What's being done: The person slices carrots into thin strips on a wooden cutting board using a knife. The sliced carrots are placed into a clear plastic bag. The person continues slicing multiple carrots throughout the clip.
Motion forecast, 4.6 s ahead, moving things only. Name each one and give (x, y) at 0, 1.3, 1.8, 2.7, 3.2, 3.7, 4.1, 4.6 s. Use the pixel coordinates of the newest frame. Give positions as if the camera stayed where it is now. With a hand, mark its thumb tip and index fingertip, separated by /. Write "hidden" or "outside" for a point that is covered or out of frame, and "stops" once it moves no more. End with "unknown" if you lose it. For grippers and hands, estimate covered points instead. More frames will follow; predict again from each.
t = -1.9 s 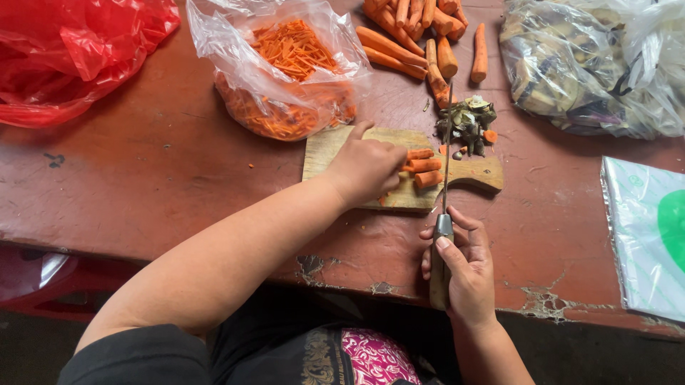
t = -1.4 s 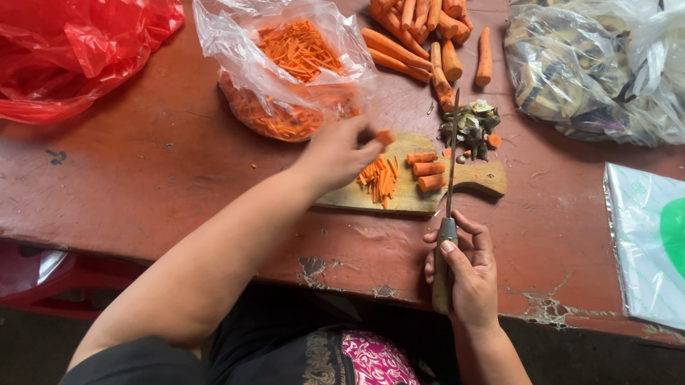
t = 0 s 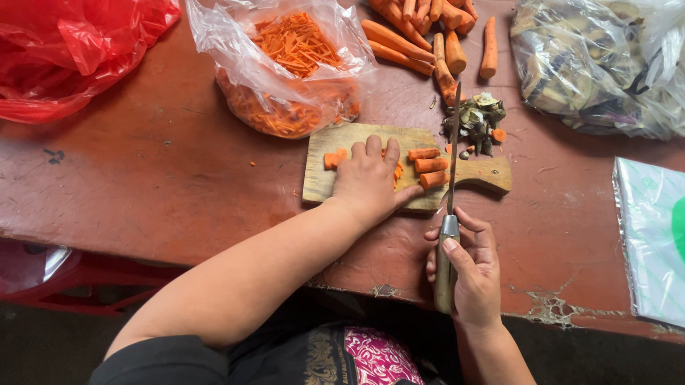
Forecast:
knife with wooden handle: (449, 203) (452, 209) (456, 203) (453, 202) (385, 231) (387, 226) (415, 206) (423, 211)
handful of carrot strips: (396, 173) (392, 133) hidden hidden hidden hidden hidden hidden
stack of flat carrot slices: (335, 159) (335, 159) (335, 159) (335, 159) (336, 161) (338, 175) stops
small bunch of carrot strips: hidden (377, 173) (377, 173) (377, 173) (377, 173) (377, 173) (383, 166) (394, 167)
left hand: (418, 191)/(392, 141) (401, 141)/(397, 143) (323, 3)/outside (350, 8)/(355, 6) (339, 165)/(341, 156) (331, 185)/(345, 157) (392, 214)/(398, 199) (393, 174)/(386, 157)
right hand: (449, 242)/(455, 212) (451, 245)/(457, 216) (454, 239)/(460, 211) (452, 237)/(456, 209) (401, 270)/(392, 238) (405, 260)/(396, 231) (435, 243)/(425, 213) (445, 250)/(435, 218)

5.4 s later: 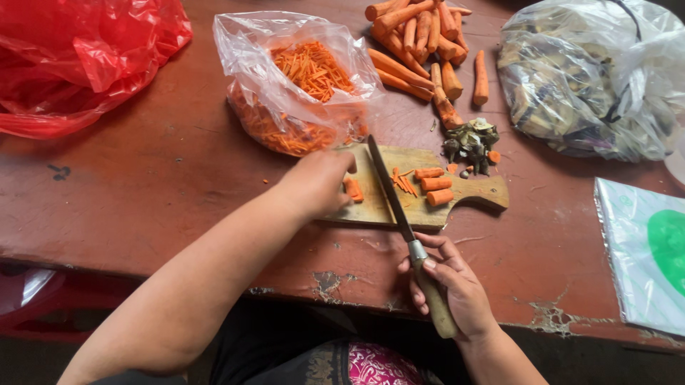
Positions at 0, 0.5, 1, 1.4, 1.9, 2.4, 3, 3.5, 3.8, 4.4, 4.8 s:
left hand: (349, 198)/(351, 172) (376, 202)/(372, 188) (383, 201)/(379, 197) (380, 202)/(379, 195) (380, 202)/(377, 199) stops
right hand: (429, 262)/(414, 236) (426, 263)/(412, 237) (431, 269)/(417, 239) (430, 269)/(417, 242) (421, 258)/(411, 234) (423, 263)/(413, 238) (420, 261)/(410, 241) (427, 260)/(414, 236) (418, 253)/(408, 231) (424, 261)/(411, 235) (423, 252)/(411, 230)

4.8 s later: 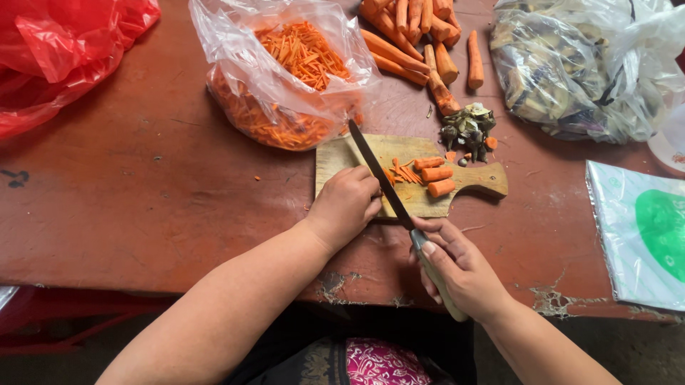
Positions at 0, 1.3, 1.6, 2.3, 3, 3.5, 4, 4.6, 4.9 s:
knife with wooden handle: (406, 220) (409, 218) (406, 225) (403, 224) (412, 214) (407, 209) (424, 216) (457, 207) (460, 208)
left hand: (379, 200)/(375, 195) (377, 199)/(372, 196) (376, 200)/(370, 197) (375, 200)/(369, 196) (375, 187)/(373, 182) (375, 205)/(387, 177) (389, 176)/(395, 160) (405, 186)/(414, 169) (396, 164)/(404, 156)
right hand: (427, 247)/(412, 224) (426, 241)/(414, 220) (429, 250)/(414, 227) (428, 250)/(413, 228) (431, 244)/(419, 217) (425, 254)/(414, 225) (437, 257)/(429, 227) (463, 248)/(460, 217) (465, 247)/(462, 217)

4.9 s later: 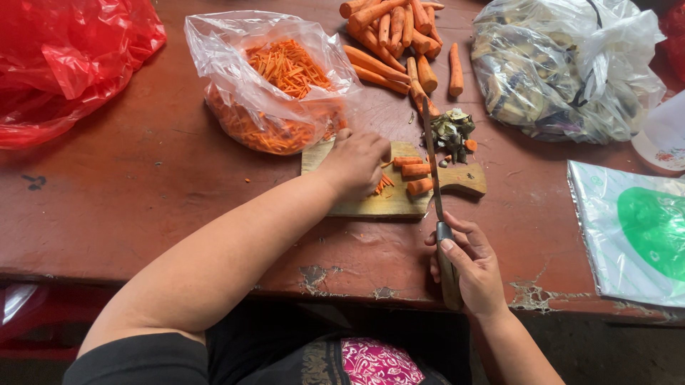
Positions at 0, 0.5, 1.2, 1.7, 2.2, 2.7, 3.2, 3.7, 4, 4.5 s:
small bunch of carrot strips: (382, 185) (382, 185) (379, 183) (390, 185) (388, 183) (386, 181) (394, 148) hidden hidden hidden
left hand: (377, 167)/(385, 159) (393, 167)/(392, 147) (357, 189)/(390, 172) (372, 192)/(396, 187) (381, 188)/(390, 181) (379, 191)/(392, 183) (397, 159)/(395, 156) (275, 42)/(284, 30) (297, 36)/(289, 25) (389, 189)/(392, 188)

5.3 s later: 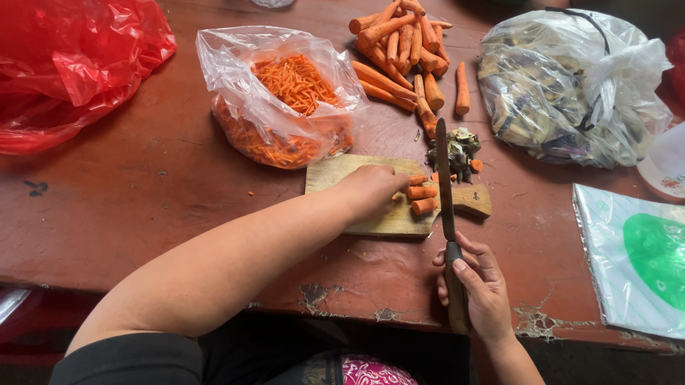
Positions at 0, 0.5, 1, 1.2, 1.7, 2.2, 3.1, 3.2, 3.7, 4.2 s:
knife with wooden handle: (448, 227) (452, 228) (453, 228) (452, 227) (452, 227) (450, 228) (452, 227) (453, 226) (457, 227) (426, 240)
short thick carrot chunk: (424, 206) (424, 206) (424, 206) (424, 206) (424, 206) (424, 206) (424, 206) (424, 206) (428, 207) (378, 201)
left hand: (390, 204)/(401, 190) (392, 203)/(396, 195) (390, 203)/(399, 197) (390, 203)/(395, 201) (366, 103)/(373, 97) (376, 145)/(380, 145) (317, 54)/(327, 52) (373, 103)/(382, 100) (428, 211)/(434, 195) (377, 210)/(383, 194)
right hand: (459, 265)/(457, 235) (463, 265)/(460, 236) (463, 265)/(459, 235) (464, 266)/(460, 236) (464, 263)/(461, 233) (460, 264)/(457, 234) (464, 264)/(462, 234) (464, 263)/(462, 234) (468, 263)/(466, 234) (442, 276)/(438, 244)

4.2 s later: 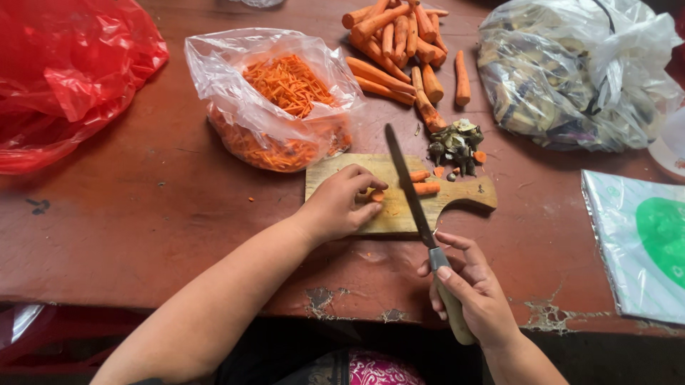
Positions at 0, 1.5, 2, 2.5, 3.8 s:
knife with wooden handle: (426, 234) (408, 249) (408, 240) (408, 249) (396, 235)
left hand: (375, 206)/(381, 190) (372, 204)/(367, 201) stops
right hand: (444, 270)/(438, 237) (429, 279)/(413, 254) (430, 271)/(418, 250) (432, 280)/(416, 257) (412, 260)/(403, 245)

